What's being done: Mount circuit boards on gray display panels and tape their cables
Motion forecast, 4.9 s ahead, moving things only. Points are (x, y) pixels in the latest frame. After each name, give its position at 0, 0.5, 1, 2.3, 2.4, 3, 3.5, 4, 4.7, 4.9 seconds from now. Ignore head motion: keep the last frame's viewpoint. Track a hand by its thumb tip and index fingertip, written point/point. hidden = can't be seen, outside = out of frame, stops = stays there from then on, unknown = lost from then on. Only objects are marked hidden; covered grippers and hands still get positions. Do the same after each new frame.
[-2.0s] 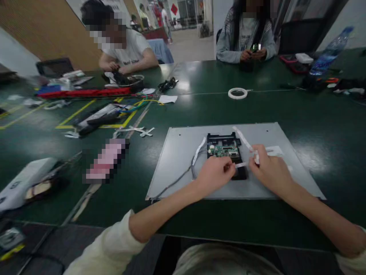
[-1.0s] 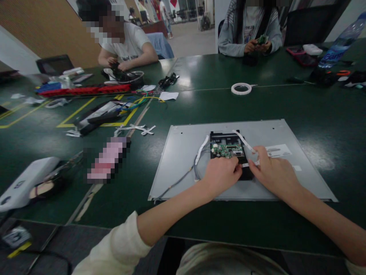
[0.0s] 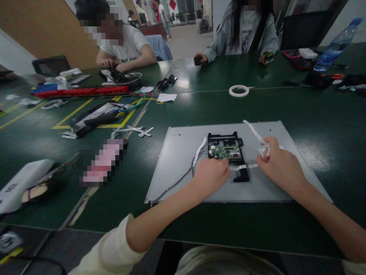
long white tape strip: (254, 131) (248, 128) (235, 134) (235, 136) (235, 137) (238, 141) (240, 140) (236, 140) stops
left hand: (226, 167)/(222, 170) (228, 156)/(223, 161) (224, 127)/(228, 126) (223, 136)/(231, 133) stops
right hand: (261, 155)/(263, 144) (256, 143)/(252, 142) (242, 143)/(238, 143) (242, 143)/(239, 142) (242, 144)/(240, 142) (244, 146)/(244, 150) (247, 146)/(249, 150) (244, 147)/(247, 152) (246, 150)/(250, 153) (250, 151)/(254, 156)

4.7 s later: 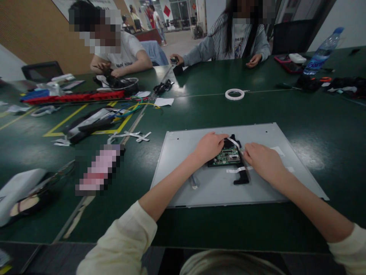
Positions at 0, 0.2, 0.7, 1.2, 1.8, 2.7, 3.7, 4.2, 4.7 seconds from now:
white tape strip: hidden hidden (198, 154) (197, 157) (187, 154) (197, 162) (194, 158) stops
left hand: (223, 140)/(229, 137) (223, 140)/(229, 136) (200, 137)/(203, 135) (199, 143)/(201, 146) (186, 137)/(185, 139) (191, 152)/(191, 152) (196, 157)/(193, 151) (197, 160)/(196, 150) (197, 157)/(191, 132)
right hand: (245, 152)/(249, 155) (248, 152)/(253, 157) (243, 156)/(243, 158) (229, 183)/(219, 173) (229, 184)/(219, 173) (225, 191)/(211, 175) (206, 200)/(195, 182) (206, 199)/(195, 185) (206, 198)/(196, 185)

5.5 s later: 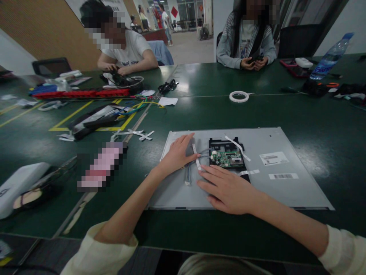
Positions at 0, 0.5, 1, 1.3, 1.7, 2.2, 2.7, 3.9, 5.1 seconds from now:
gray display panel: (235, 167) (235, 167) (235, 167) (235, 167) (235, 167) (235, 167) (235, 167) (235, 167) (267, 157)
green circuit board on black bracket with cables: (227, 157) (227, 157) (227, 157) (227, 157) (227, 157) (227, 157) (227, 157) (227, 157) (254, 144)
left hand: (199, 155)/(196, 135) (199, 155)/(198, 147) (200, 161)/(197, 154) (198, 158)/(196, 152) (198, 161)/(195, 152) (194, 151)/(193, 150) (194, 148)/(190, 146) (193, 145)/(189, 144) (171, 134)/(172, 134)

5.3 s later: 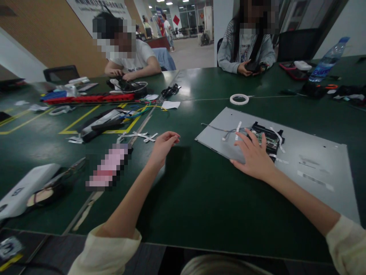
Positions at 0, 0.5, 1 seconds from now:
gray display panel: (280, 157) (306, 157) (323, 144)
green circuit board on black bracket with cables: (266, 141) (294, 143) (337, 145)
right hand: (233, 160)/(235, 146) (253, 151)/(258, 141) (285, 137)/(292, 132)

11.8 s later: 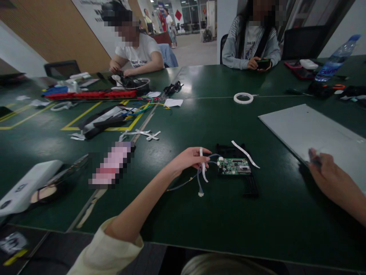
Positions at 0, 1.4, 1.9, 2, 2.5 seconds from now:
green circuit board on black bracket with cables: (234, 166) (228, 165) (221, 161) (219, 159) (218, 158)
long white tape strip: (245, 154) (237, 152) (233, 145) (232, 142) (232, 142)
white tape strip: (203, 165) (198, 172) (191, 172) (187, 170) (186, 169)
left hand: (210, 160)/(212, 154) (209, 165)/(211, 154) (207, 161)/(205, 152) (203, 159)/(203, 148) (202, 157)/(201, 147)

